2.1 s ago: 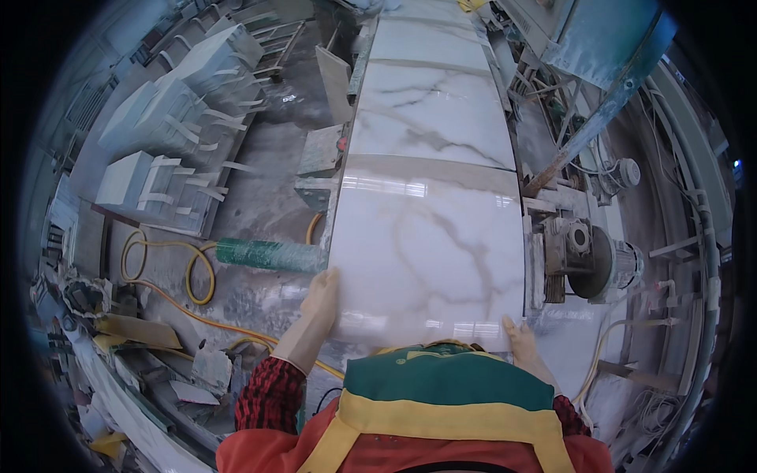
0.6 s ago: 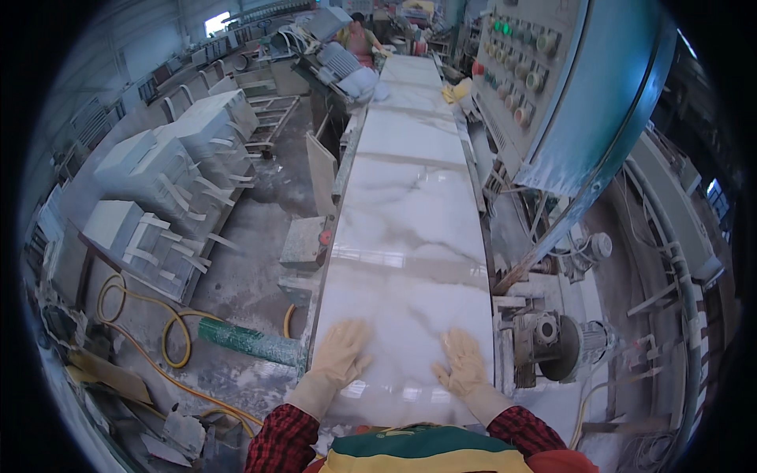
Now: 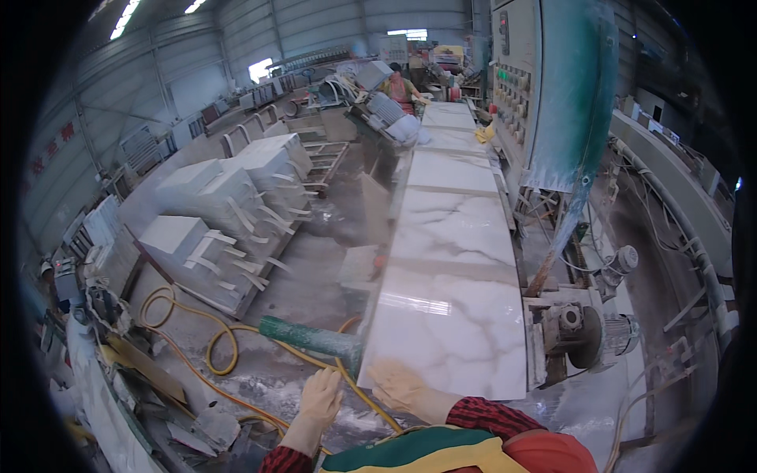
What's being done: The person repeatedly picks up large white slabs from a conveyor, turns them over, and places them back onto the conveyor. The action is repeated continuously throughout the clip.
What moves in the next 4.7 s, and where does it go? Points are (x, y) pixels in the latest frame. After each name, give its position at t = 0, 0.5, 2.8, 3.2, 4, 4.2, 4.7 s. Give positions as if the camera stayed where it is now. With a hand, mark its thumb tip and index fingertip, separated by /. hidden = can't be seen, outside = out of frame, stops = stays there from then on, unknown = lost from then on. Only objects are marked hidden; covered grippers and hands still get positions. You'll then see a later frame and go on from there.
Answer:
white marble slab with looping grey veins: (447, 331) (424, 358) hidden hidden (349, 443) stops
left hand: (343, 394)/(340, 374) (248, 472)/(233, 463) unknown
right hand: (380, 390)/(377, 366) (418, 385)/(408, 369) outside outside outside outside outside

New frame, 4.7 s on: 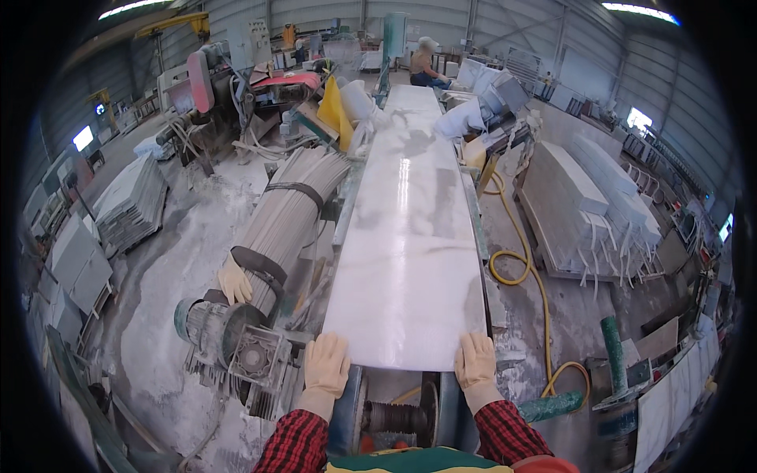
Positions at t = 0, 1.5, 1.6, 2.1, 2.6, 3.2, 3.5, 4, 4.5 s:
white marble slab with a tan diagonal vein: (406, 300) (408, 310) (408, 311) (409, 315) (409, 319) (406, 323) (407, 325) stops
left hand: (348, 361)/(346, 340) (345, 370)/(341, 352) (345, 371)/(342, 353) (345, 374)/(340, 355) (344, 378)/(340, 359) unknown
right hand: (461, 351)/(465, 342) (461, 359)/(466, 349) (461, 360)/(466, 350) (462, 364)/(466, 352) (461, 367)/(466, 355) (461, 371)/(465, 359) (461, 373)/(466, 362) (461, 376)/(466, 366) (454, 378)/(462, 357)

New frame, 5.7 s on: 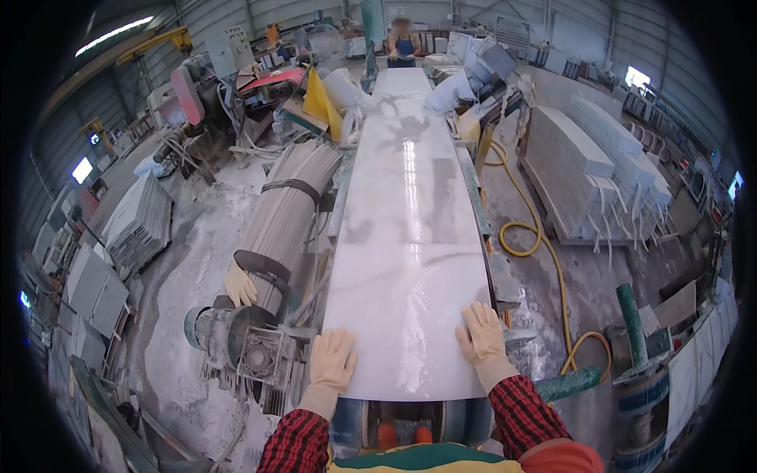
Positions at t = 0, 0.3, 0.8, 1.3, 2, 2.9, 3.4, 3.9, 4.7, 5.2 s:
white marble slab with a tan diagonal vein: (406, 319) (406, 321) (406, 325) (408, 327) (409, 333) (407, 338) (406, 342) (406, 346) (405, 352) (406, 357)
right hand: (461, 330)/(466, 310) (461, 331)/(466, 311) (464, 333)/(467, 316) (464, 336)/(468, 319) (464, 340)/(468, 324) (464, 346)/(469, 332) (465, 350)/(468, 335) (465, 354)/(469, 338) (463, 384)/(470, 361) (457, 314)/(464, 294)

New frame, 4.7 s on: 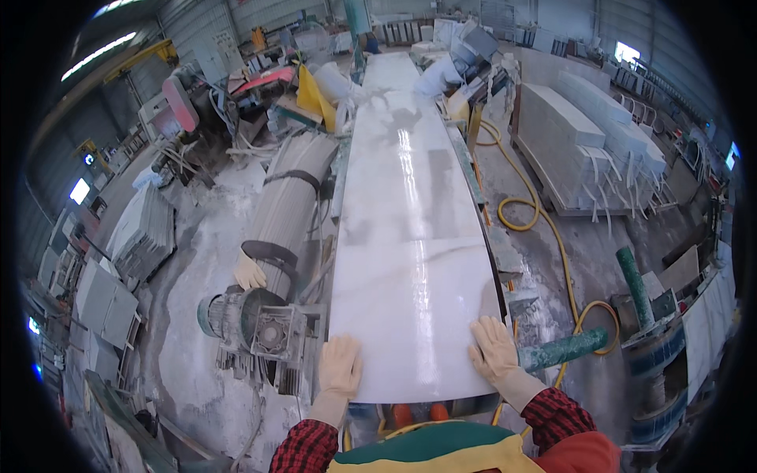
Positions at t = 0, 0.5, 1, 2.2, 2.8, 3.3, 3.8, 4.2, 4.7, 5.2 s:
white marble slab with a tan diagonal vein: (413, 319) (415, 324) (414, 325) (420, 335) (420, 363) (418, 361) (431, 365) (448, 361) (608, 385) (615, 413)
left hand: (359, 358)/(355, 341) (358, 366)/(354, 349) (353, 367)/(350, 348) (365, 375)/(361, 352) (359, 400)/(357, 376) (353, 324)/(353, 301) (399, 280)/(387, 276) (390, 295)/(369, 287) (539, 332)/(522, 343) (601, 353)/(583, 354)
right hand: (473, 347)/(477, 324) (460, 280)/(466, 260) (462, 314)/(468, 291) (452, 393)/(445, 390) (446, 434)/(436, 430) (442, 438)/(433, 435) (442, 432)/(428, 432) (438, 434)/(434, 427) (621, 443)/(620, 434) (635, 448)/(632, 444)

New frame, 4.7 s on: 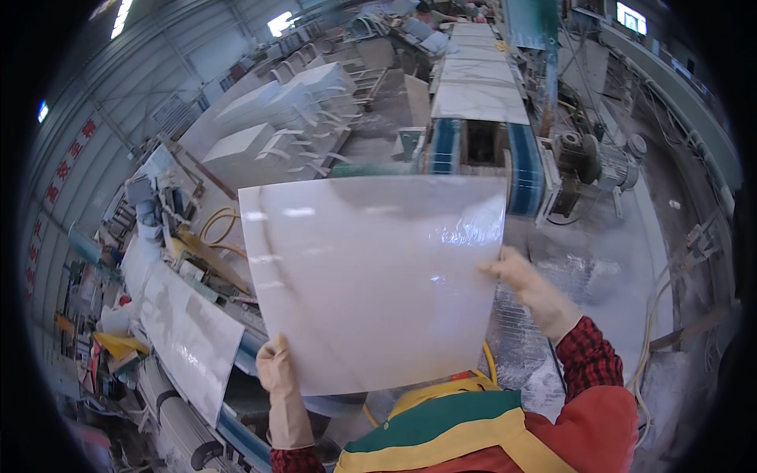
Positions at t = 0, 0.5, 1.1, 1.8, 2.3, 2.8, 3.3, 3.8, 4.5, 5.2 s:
white marble slab with a tan diagonal vein: (376, 278) (465, 239) (463, 166) (467, 147) (470, 133) (474, 131) (477, 128) (474, 112) (472, 138) (472, 122)
left hand: (279, 334)/(286, 349) (376, 254)/(377, 268) (402, 192)/(403, 210) (414, 179)/(409, 188) (420, 165)/(416, 172) (422, 163)/(419, 166) (425, 159)/(422, 150) (458, 154)/(458, 140) (400, 195)/(398, 182) (358, 249)/(353, 237)
right hand: (477, 265)/(471, 260) (532, 220)/(526, 222) (542, 204)/(532, 187) (537, 223)/(540, 228) (535, 199)/(539, 207) (535, 194)/(539, 203) (535, 182)/(535, 190) (524, 169)/(528, 159) (426, 194)/(421, 180) (486, 187)/(479, 176)

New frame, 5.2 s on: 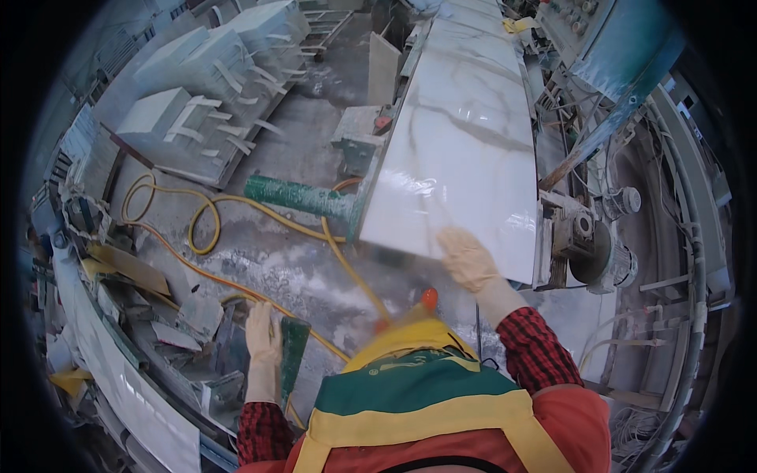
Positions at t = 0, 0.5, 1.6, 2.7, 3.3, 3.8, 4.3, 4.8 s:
white marble slab with a tan diagonal vein: (459, 192) (447, 201) (435, 216) stops
left hand: (275, 319)/(268, 304) (207, 429)/(196, 425) (231, 444)/(221, 445) outside outside outside outside outside
right hand: (448, 257)/(441, 236) (515, 267)/(512, 249) (473, 378)/(480, 367) (255, 449)/(238, 439) (221, 444)/(207, 431) (216, 446)/(204, 439) stops

